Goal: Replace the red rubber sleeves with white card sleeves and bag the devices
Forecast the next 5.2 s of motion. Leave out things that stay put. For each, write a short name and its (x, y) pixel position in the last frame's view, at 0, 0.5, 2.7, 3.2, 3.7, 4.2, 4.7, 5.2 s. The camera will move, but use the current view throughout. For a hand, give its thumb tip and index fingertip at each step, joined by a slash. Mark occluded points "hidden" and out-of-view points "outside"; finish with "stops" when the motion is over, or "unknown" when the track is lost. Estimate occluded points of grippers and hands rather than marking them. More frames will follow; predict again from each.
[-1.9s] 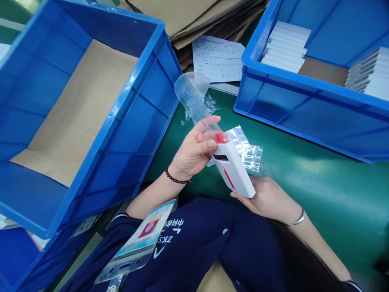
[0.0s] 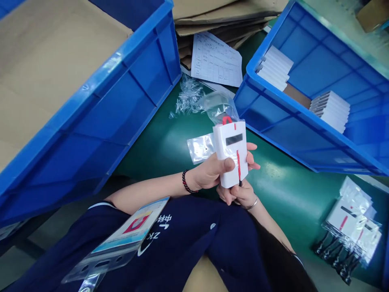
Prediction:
white-sleeved device with red stripe: (232, 152) (226, 155) hidden hidden hidden (337, 212) stops
clear plastic bag: (224, 120) (223, 125) hidden hidden hidden (346, 198) stops
red device with black cables: hidden hidden (78, 38) (124, 35) hidden (222, 143) (254, 151) (239, 144)
left hand: (233, 162)/(254, 150) (234, 159)/(250, 129) unknown
right hand: (233, 189)/(228, 201) (223, 190)/(219, 203) (209, 147)/(206, 138) (208, 166)/(200, 164) (204, 179)/(202, 152) (202, 181)/(211, 160) (221, 171)/(220, 176) (233, 170)/(226, 173)

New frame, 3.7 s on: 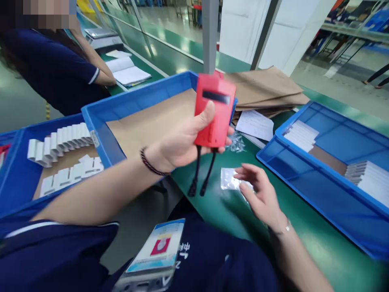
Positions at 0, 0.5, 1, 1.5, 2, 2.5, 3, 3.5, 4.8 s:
red device with black cables: (214, 111) (250, 172) (275, 185) (263, 179) (249, 170) (244, 181) (241, 182) (238, 180) hidden
left hand: (210, 96)/(227, 111) (254, 176)/(255, 171) (299, 192)/(299, 187) (264, 176)/(262, 174) (257, 183)/(257, 169) (248, 192)/(252, 182) (244, 195)/(250, 179) (243, 190)/(246, 176) unknown
right hand: (236, 187)/(238, 169) (228, 199)/(238, 186) (245, 198)/(243, 201) (255, 198)/(248, 200) (237, 202)/(244, 191) (252, 178)/(251, 178) (247, 179)/(249, 182) (244, 176)/(243, 178) (372, 207)/(366, 204)

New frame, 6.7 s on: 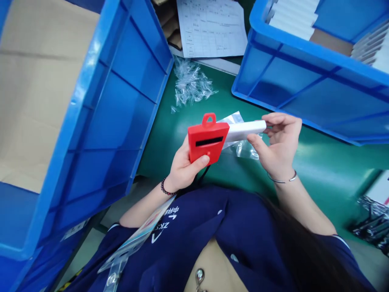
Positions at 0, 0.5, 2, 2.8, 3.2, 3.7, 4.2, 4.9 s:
red device with black cables: (207, 143) (216, 155) (201, 103) (217, 95) (171, 106) (170, 118) (220, 130) (235, 139)
white sleeve back half: (245, 128) (233, 142) (227, 96) (221, 127) (172, 108) (170, 119) (218, 129) (234, 141)
white slotted sleeve front half: (245, 132) (233, 144) hidden hidden (221, 127) (226, 121) (238, 142) (234, 140)
left hand: (207, 157)/(210, 141) (216, 168)/(221, 153) (205, 109)/(207, 90) (238, 147)/(242, 124) (178, 107)/(195, 105) (178, 122)/(189, 117) (206, 119)/(232, 127) (217, 120)/(248, 139)
right hand: (245, 138)/(264, 120) (260, 136)/(256, 143) (229, 152)/(222, 141) (226, 148)/(226, 161) (219, 153)/(221, 153) (228, 136)/(236, 119) (257, 139)/(256, 127) (243, 124)/(241, 110)

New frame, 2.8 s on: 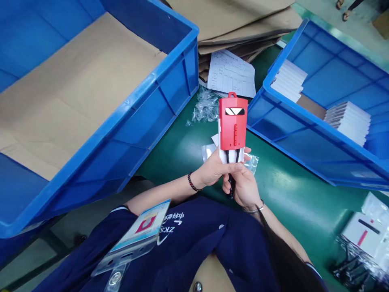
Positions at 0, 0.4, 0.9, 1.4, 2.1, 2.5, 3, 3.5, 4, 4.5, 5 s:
red device with black cables: (233, 123) (198, 123) (193, 131) (228, 148) (239, 158) (240, 160) (244, 166) (248, 169) (245, 164) (240, 150) (237, 151)
white sleeve back half: (231, 146) (197, 124) (190, 132) (226, 147) (238, 160) (239, 161) (242, 165) (248, 172) (244, 163) (241, 164) (238, 164)
white slotted sleeve front half: hidden (229, 147) (233, 143) (245, 159) (240, 158) (242, 159) (246, 167) (248, 168) (247, 164) (241, 151) (238, 152)
left hand: (245, 163)/(247, 147) (204, 125)/(216, 126) (199, 135)/(206, 134) (218, 138)/(237, 148) (228, 140)/(249, 161) (243, 163)/(248, 162) (246, 179)/(248, 165) (232, 182)/(240, 175) (232, 171)/(233, 165) (234, 165)/(228, 158) (229, 163)/(225, 160)
right hand: (233, 163)/(229, 176) (224, 167)/(224, 168) (231, 155)/(240, 143) (258, 160)/(259, 151) (248, 148)/(247, 137) (249, 150)/(249, 139) (260, 155)/(251, 143) (265, 156)/(254, 152) (255, 145)/(249, 142) (243, 164)/(244, 165) (240, 166)/(242, 167)

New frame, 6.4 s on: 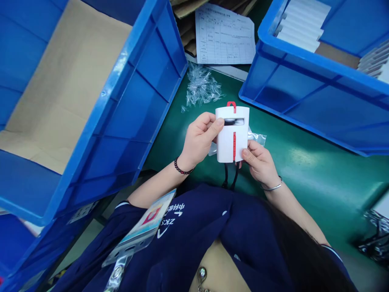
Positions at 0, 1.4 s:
red device with black cables: (233, 134) (246, 120)
white sleeve back half: (232, 132) (246, 121)
left hand: (223, 117)/(220, 128) (245, 142)/(230, 114)
right hand: (241, 151)/(238, 153) (233, 150)/(235, 165)

